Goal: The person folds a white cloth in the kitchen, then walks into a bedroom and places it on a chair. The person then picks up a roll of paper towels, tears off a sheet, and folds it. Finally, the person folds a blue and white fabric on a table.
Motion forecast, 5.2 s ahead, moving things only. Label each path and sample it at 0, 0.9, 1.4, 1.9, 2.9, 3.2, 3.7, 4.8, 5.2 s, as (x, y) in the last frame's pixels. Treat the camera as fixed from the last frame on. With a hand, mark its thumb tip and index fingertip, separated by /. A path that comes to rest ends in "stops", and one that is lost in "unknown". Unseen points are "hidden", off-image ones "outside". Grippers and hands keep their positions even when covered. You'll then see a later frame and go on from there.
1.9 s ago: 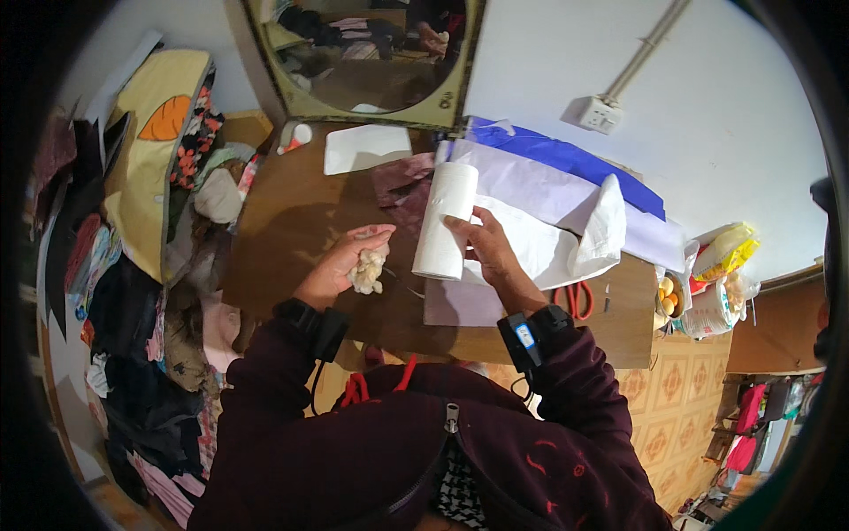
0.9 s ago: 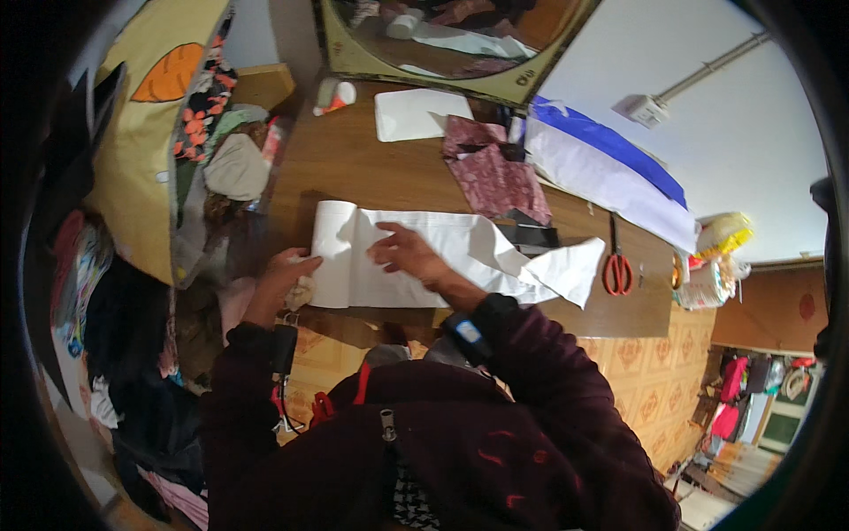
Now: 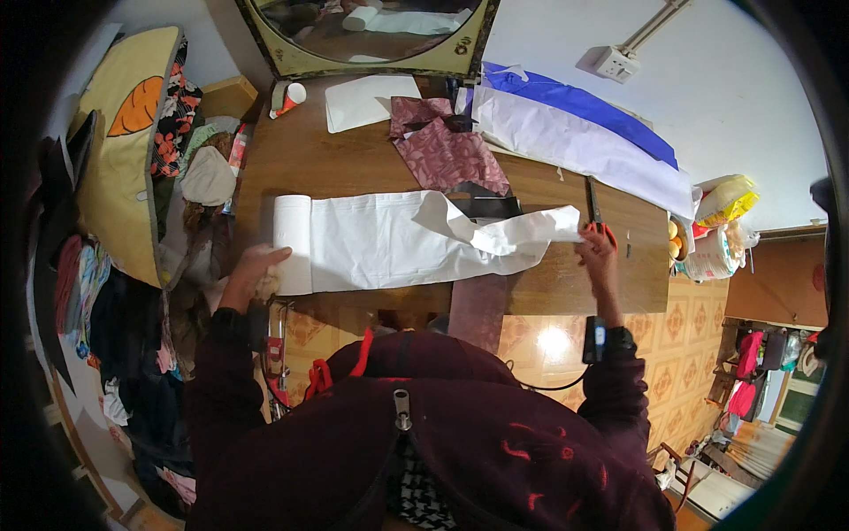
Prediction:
white paper towel roll: (293, 244) (174, 233) (237, 245) (253, 240) (368, 242) (395, 243) (403, 245) (403, 240) (395, 242)
crumpled beige tissue wad: (267, 284) (173, 300) (225, 286) (246, 278) (327, 291) (371, 292) (386, 291) (363, 297) (387, 282)
left hand: (286, 249)/(281, 256) (178, 262)/(181, 251) (238, 253)/(231, 249) (262, 252)/(250, 238) (346, 257)/(329, 251) (395, 258)/(370, 253) (397, 265)/(393, 254) (376, 269)/(371, 258) (394, 255)/(391, 244)
right hand: (580, 243)/(577, 237) (704, 177)/(702, 166) (586, 217)/(583, 218) (576, 213)/(573, 214) (577, 199)/(577, 194) (534, 168)/(525, 156) (403, 171)/(387, 162) (421, 223)/(426, 217) (405, 229)/(412, 213)

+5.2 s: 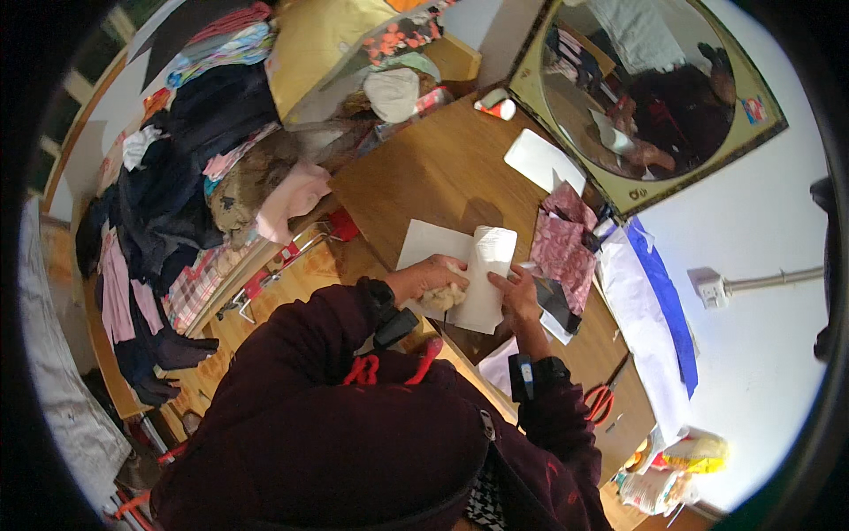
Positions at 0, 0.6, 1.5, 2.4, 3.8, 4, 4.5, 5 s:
white paper towel roll: (486, 276) (428, 244) (234, 183) (248, 154) (247, 147) stops
crumpled beige tissue wad: (443, 296) (401, 273) (235, 228) (243, 196) hidden (342, 176) (397, 177) (397, 176)
maroon patterned paper scraps: (564, 247) (564, 247) (564, 247) (564, 247) (565, 246) (561, 242) (551, 231) (543, 243)
left hand: (469, 283)/(470, 274) (427, 240)/(435, 229) (232, 203)/(244, 197) (245, 172)/(251, 166) (307, 156)/(315, 153) (363, 150)/(368, 149) (425, 161)/(430, 161) (424, 164)/(429, 164)
right hand: (492, 274)/(502, 268) (458, 237)/(448, 227) (257, 202)/(259, 176) (281, 161)/(272, 139) (569, 278)/(600, 296) (558, 276)/(577, 286) (559, 261)/(584, 235) (556, 263)/(556, 262)

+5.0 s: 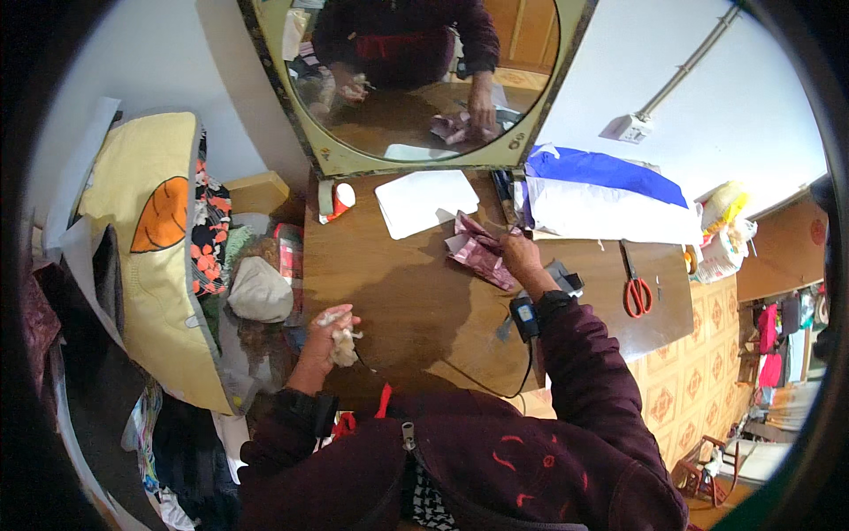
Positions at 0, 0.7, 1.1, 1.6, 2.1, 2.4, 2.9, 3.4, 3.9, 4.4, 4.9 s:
crumpled beige tissue wad: (344, 346) (360, 342) (369, 347) (408, 357) (428, 354) (438, 345) (444, 335) (442, 335) (554, 315) (559, 259) (405, 290)
maroon patterned paper scraps: (483, 251) (531, 287) (549, 292) (598, 255) (569, 344) (570, 345) (571, 344) (593, 322) (665, 277) (649, 275) (635, 269)
left hand: (347, 316)/(348, 308) (368, 313)/(372, 304) (378, 318)/(381, 309) (415, 327)/(414, 317) (437, 324)/(434, 316) (447, 315)/(446, 308) (457, 306)/(457, 299) (452, 309)/(451, 299) (554, 275)/(553, 287) (544, 211)/(549, 232) (358, 269)/(385, 283)
right hand: (506, 248)/(504, 246) (546, 296)/(557, 282) (558, 297)/(571, 275) (596, 260)/(594, 254) (573, 344)/(581, 325) (579, 345)/(580, 335) (581, 346)/(585, 333) (600, 326)/(602, 316) (659, 287)/(659, 280) (642, 280)/(640, 275) (635, 276)/(632, 267)

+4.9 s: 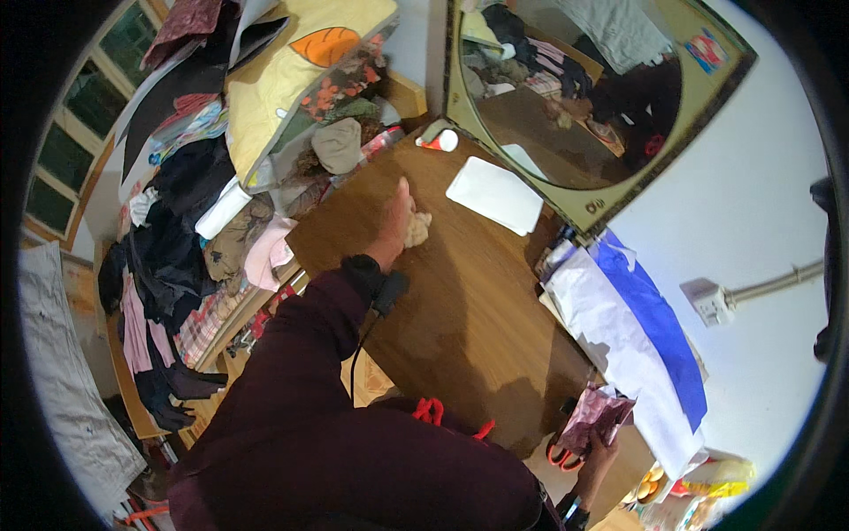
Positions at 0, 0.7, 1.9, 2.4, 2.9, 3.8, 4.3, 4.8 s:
crumpled beige tissue wad: (417, 230) hidden hidden (329, 203) hidden hidden hidden hidden
maroon patterned paper scraps: (594, 419) (600, 408) (542, 386) (540, 407) (529, 416) (529, 408) (554, 473) (550, 463)
left hand: (401, 183)/(409, 211) (426, 257)/(425, 253) (340, 210)/(339, 204) (335, 201)/(326, 193) (345, 206)/(350, 212) (366, 165)/(377, 169) (486, 226)/(488, 218) (477, 223)/(477, 218)
right hand: (593, 433)/(599, 424) (593, 425)/(599, 419) (535, 397)/(552, 392) (527, 418)/(554, 410) (519, 429)/(544, 421) (525, 420)/(538, 415) (550, 481)/(559, 478) (545, 473)/(552, 472)

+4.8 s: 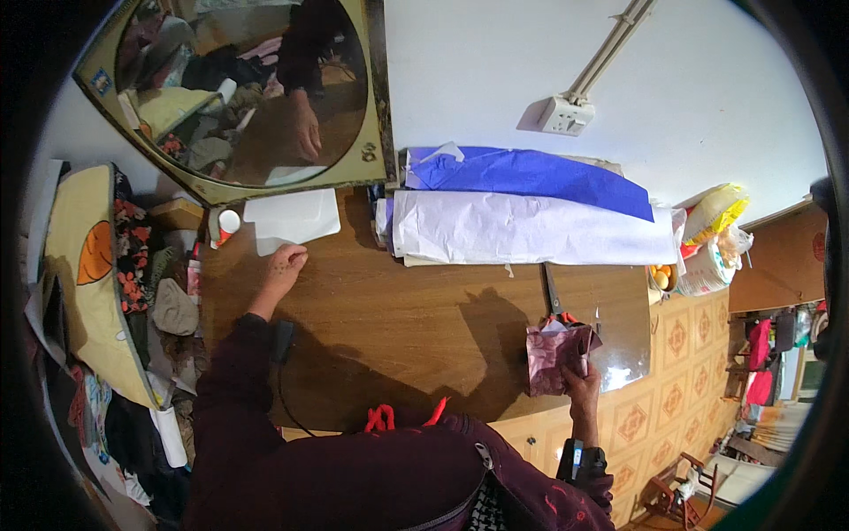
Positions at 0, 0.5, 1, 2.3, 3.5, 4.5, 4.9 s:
maroon patterned paper scraps: (558, 357) (572, 367) (614, 356) (584, 355) (594, 365) (594, 370) (596, 375)
stack of folded white, cream and blue sheets: (531, 230) (534, 231) (553, 234) (506, 304) (541, 310) stops
long blue paper sheet: (528, 177) (528, 177) (528, 177) (528, 177) (534, 189) (549, 174) (539, 185)
left hand: (308, 256)/(306, 252) (477, 223)/(471, 192) (476, 236)/(472, 199) (408, 325)/(411, 302) (500, 210)/(504, 173) (504, 195)/(512, 181) (496, 209)/(519, 189)
right hand: (563, 368)/(568, 361) (575, 378)/(581, 369) (618, 365)/(622, 357) (594, 362)/(595, 351) (601, 373)/(604, 368) stops

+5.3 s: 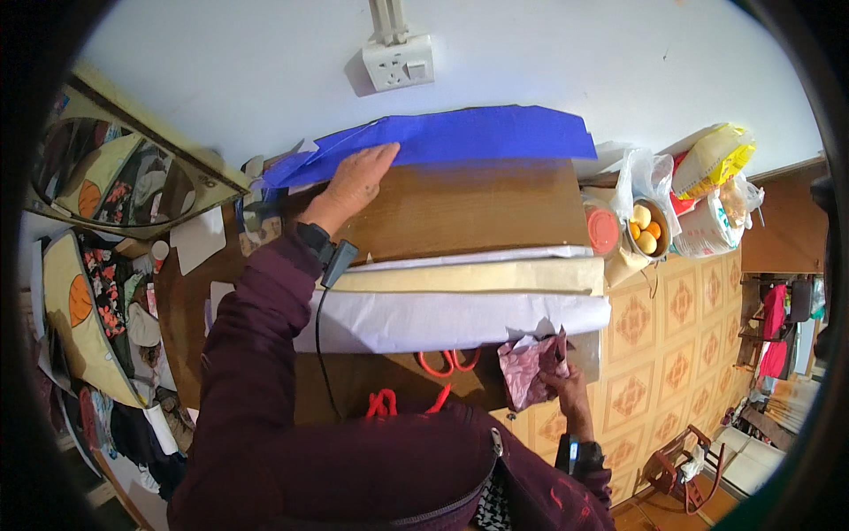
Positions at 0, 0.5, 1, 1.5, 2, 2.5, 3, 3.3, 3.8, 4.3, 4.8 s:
maroon patterned paper scraps: (533, 369) (547, 352) (488, 298) (493, 317) (491, 389) (505, 411) (445, 363) (414, 334) (407, 386) (419, 400) (420, 379)
stack of folded white, cream and blue sheets: (431, 308) (431, 308) (431, 308) (357, 313) (362, 327) (364, 351) (372, 351) (367, 342) (370, 351) (379, 357) (379, 357)
long blue paper sheet: (435, 139) (379, 153) (205, 216) (166, 253) (179, 255) (191, 267) (206, 309) (190, 313) (185, 333) (341, 367) (325, 370)
left hand: (372, 168)/(396, 143) (289, 199)/(309, 163) (178, 303)/(171, 262) (155, 330)/(145, 295) (157, 305)/(152, 270) (165, 308)/(162, 274) (180, 346)/(173, 312) (172, 361)/(163, 328) (181, 378)/(169, 347) (296, 374)/(311, 357) (279, 371)/(292, 353)
right hand: (542, 375)/(545, 370) (561, 354)/(560, 338) (503, 297)/(500, 280) (516, 317)/(516, 299) (511, 392)/(513, 372) (526, 410)/(525, 390) (472, 369)/(467, 342) (441, 331)/(433, 307) (428, 376)/(420, 363) (441, 398)/(427, 379) (445, 379)/(433, 363)

